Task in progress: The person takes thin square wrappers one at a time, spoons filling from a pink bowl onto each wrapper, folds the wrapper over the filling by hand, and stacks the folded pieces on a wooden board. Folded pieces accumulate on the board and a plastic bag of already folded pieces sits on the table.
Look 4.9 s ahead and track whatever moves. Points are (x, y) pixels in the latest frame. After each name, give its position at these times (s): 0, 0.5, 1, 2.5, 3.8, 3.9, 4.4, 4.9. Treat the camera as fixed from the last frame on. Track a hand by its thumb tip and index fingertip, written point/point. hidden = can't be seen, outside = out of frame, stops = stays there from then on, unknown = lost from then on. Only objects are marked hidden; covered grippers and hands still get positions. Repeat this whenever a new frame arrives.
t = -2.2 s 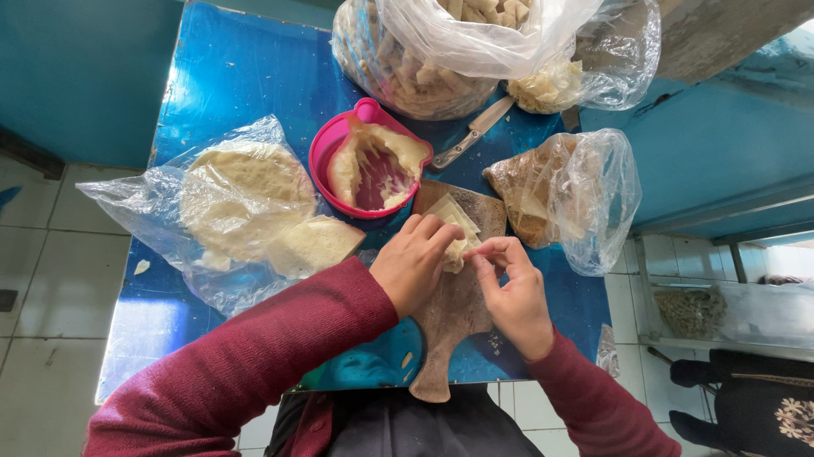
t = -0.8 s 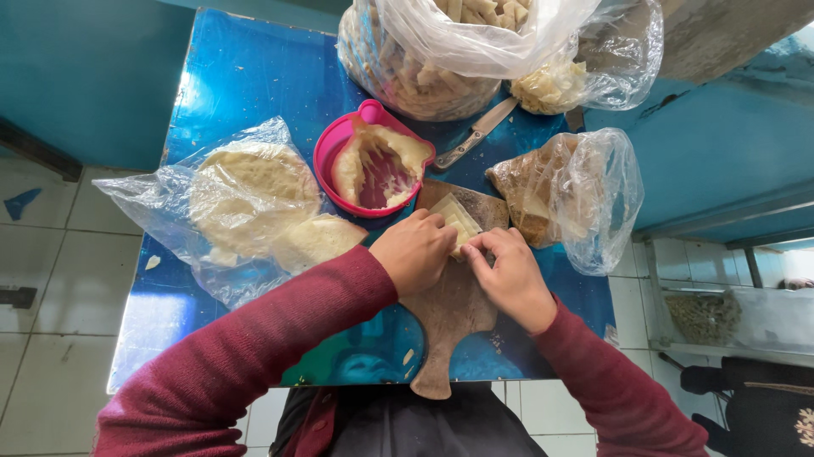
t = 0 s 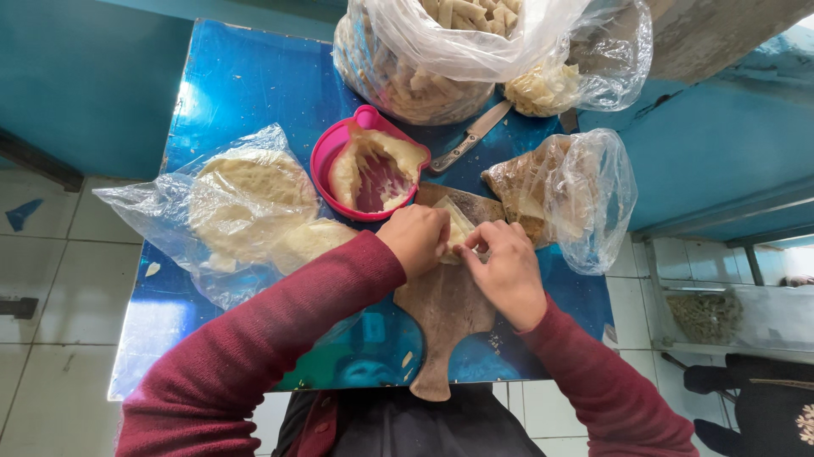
thin pale pastry wrapper: (457, 237) (457, 229) (459, 226) (438, 218) (467, 226) hidden hidden hidden
left hand: (440, 244)/(439, 239) (436, 248)/(439, 240) (437, 240)/(443, 231) (415, 234)/(420, 228) (452, 239)/(465, 232) (466, 233)/(479, 224) (528, 2)/outside (482, 166)/(488, 101)
right hand: (461, 249)/(470, 246) (465, 255)/(457, 244) (467, 244)/(463, 235) (448, 235)/(445, 230) (474, 231)/(471, 209) (516, 246)/(515, 224) (568, 241)/(575, 233) (565, 207)/(561, 197)

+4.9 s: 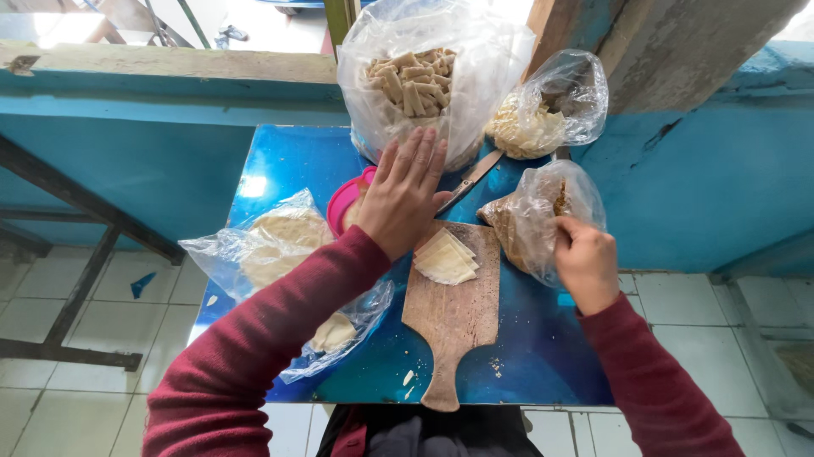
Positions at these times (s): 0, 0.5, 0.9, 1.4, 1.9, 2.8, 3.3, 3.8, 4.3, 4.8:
small pale plastic spoon: hidden (561, 246) (561, 246) (615, 244) (528, 290) (470, 310) (560, 244) (522, 236) stops
thin pale pastry wrapper: (444, 259) (444, 259) (444, 259) (466, 279) (445, 308) (422, 295) (422, 287) (427, 286) stops
left hand: (452, 193)/(443, 139) (434, 269)/(428, 258) (426, 270)/(427, 258) (463, 250)/(460, 236) (439, 308)/(433, 285) (425, 315)/(418, 306) (433, 311)/(436, 291) (438, 314)/(446, 285) (431, 325)/(442, 307) (434, 322)/(437, 308)
right hand: (555, 228)/(551, 220) (579, 236)/(574, 237) (573, 247)/(566, 245) (662, 256)/(655, 252) (574, 296)/(565, 291) (519, 339)/(498, 325) (584, 241)/(594, 230) (464, 323)/(472, 316) (459, 312)/(458, 298) (455, 309)/(455, 303)

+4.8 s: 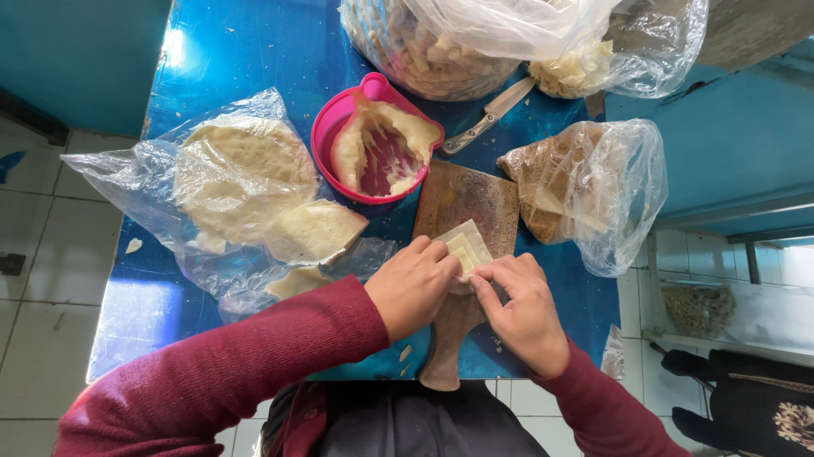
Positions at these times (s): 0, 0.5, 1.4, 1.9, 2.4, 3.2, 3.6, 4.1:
small pale plastic spoon: (570, 212) (570, 212) (570, 212) (570, 212) (570, 212) (570, 212) (570, 212) (600, 214)
thin pale pastry wrapper: (466, 261) (468, 254) (471, 248) (469, 245) (470, 238) outside (658, 97) (547, 131)
left hand: (444, 292)/(449, 276) (443, 277)/(451, 264) (438, 274)/(450, 263) (441, 268)/(452, 255) (443, 262)/(453, 247) (452, 259)/(455, 237) (447, 253)/(435, 243) (488, 231)/(484, 220)
right hand: (473, 282)/(473, 274) (474, 278)/(478, 268) (476, 272)/(470, 261) (476, 261)/(473, 251) (480, 262)/(471, 243) (716, 86)/(800, 46) (647, 160)/(652, 164) (609, 218)/(610, 210)

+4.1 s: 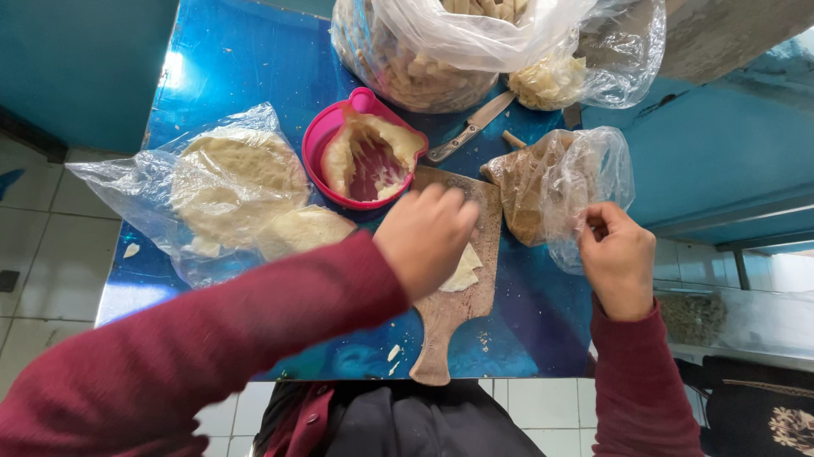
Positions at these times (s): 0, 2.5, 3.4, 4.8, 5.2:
small pale plastic spoon: (570, 218) (470, 266) (547, 214) stops
thin pale pastry wrapper: (463, 268) (463, 268) (451, 262) (449, 257) (453, 245)
right hand: (579, 222)/(580, 215) (518, 294)/(509, 284) (557, 258)/(567, 253) (461, 281)/(455, 267) (453, 266)/(459, 263)

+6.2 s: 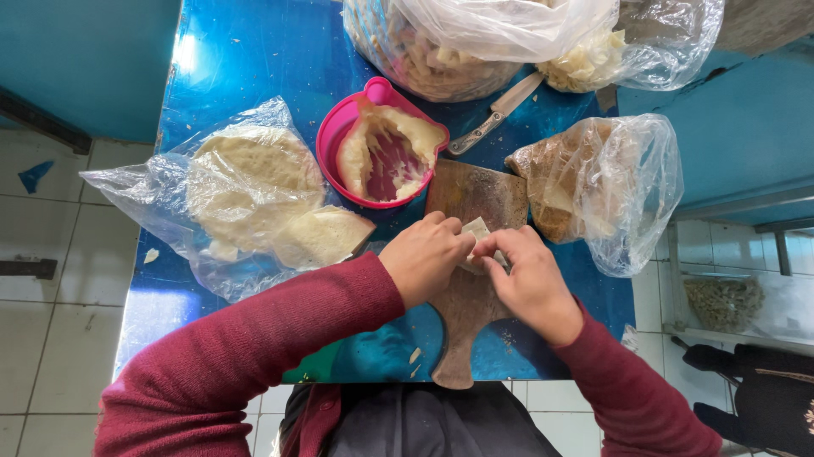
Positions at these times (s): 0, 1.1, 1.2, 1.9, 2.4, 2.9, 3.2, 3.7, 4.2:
thin pale pastry wrapper: (477, 239) (480, 231) (480, 232) (480, 229) (484, 221) (499, 239) (452, 261) (426, 241) (425, 240)
left hand: (447, 262)/(458, 253) (456, 256)/(463, 246) (457, 256)/(469, 243) (456, 248)/(464, 238) (459, 243)/(478, 208) (473, 250)/(488, 239) (465, 278)/(463, 262) (425, 243)/(437, 228) (424, 246)/(434, 209)
right hand: (484, 263)/(479, 252) (490, 252)/(484, 244) (490, 249)/(484, 241) (494, 251)/(483, 234) (501, 233)/(489, 203) (574, 254)/(583, 238) (491, 234)/(488, 210) (429, 187)/(426, 179) (484, 267)/(430, 240)

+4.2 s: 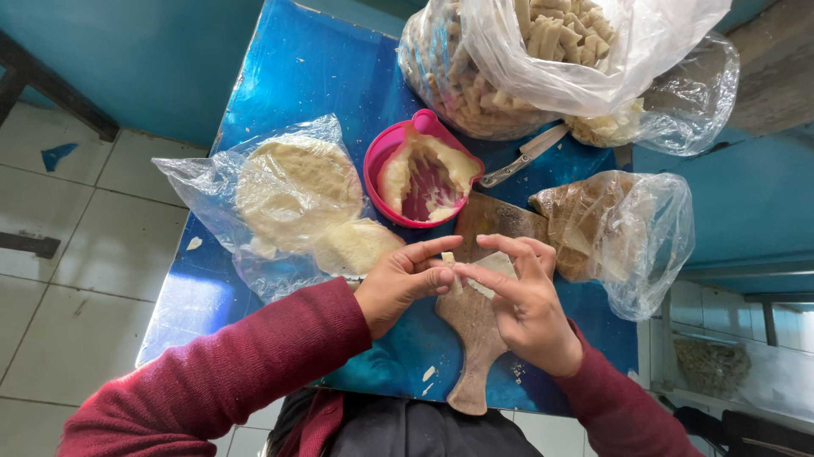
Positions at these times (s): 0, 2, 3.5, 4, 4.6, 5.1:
small pale plastic spoon: (593, 251) (593, 251) (649, 265) (573, 290) (507, 309) (651, 270)
thin pale pastry wrapper: (491, 270) (491, 270) (491, 270) (491, 270) (488, 293) (494, 294)
left hand: (449, 274)/(458, 241) (621, 62)/(631, 45) (473, 298)/(480, 276) (467, 291)/(477, 262) (461, 297)/(471, 260) (478, 296)/(488, 264)
right hand: (505, 301)/(460, 270) (530, 294)/(526, 279) (702, 280)/(697, 274) (639, 310)/(633, 300) (555, 357)/(545, 339) (687, 302)/(695, 291)

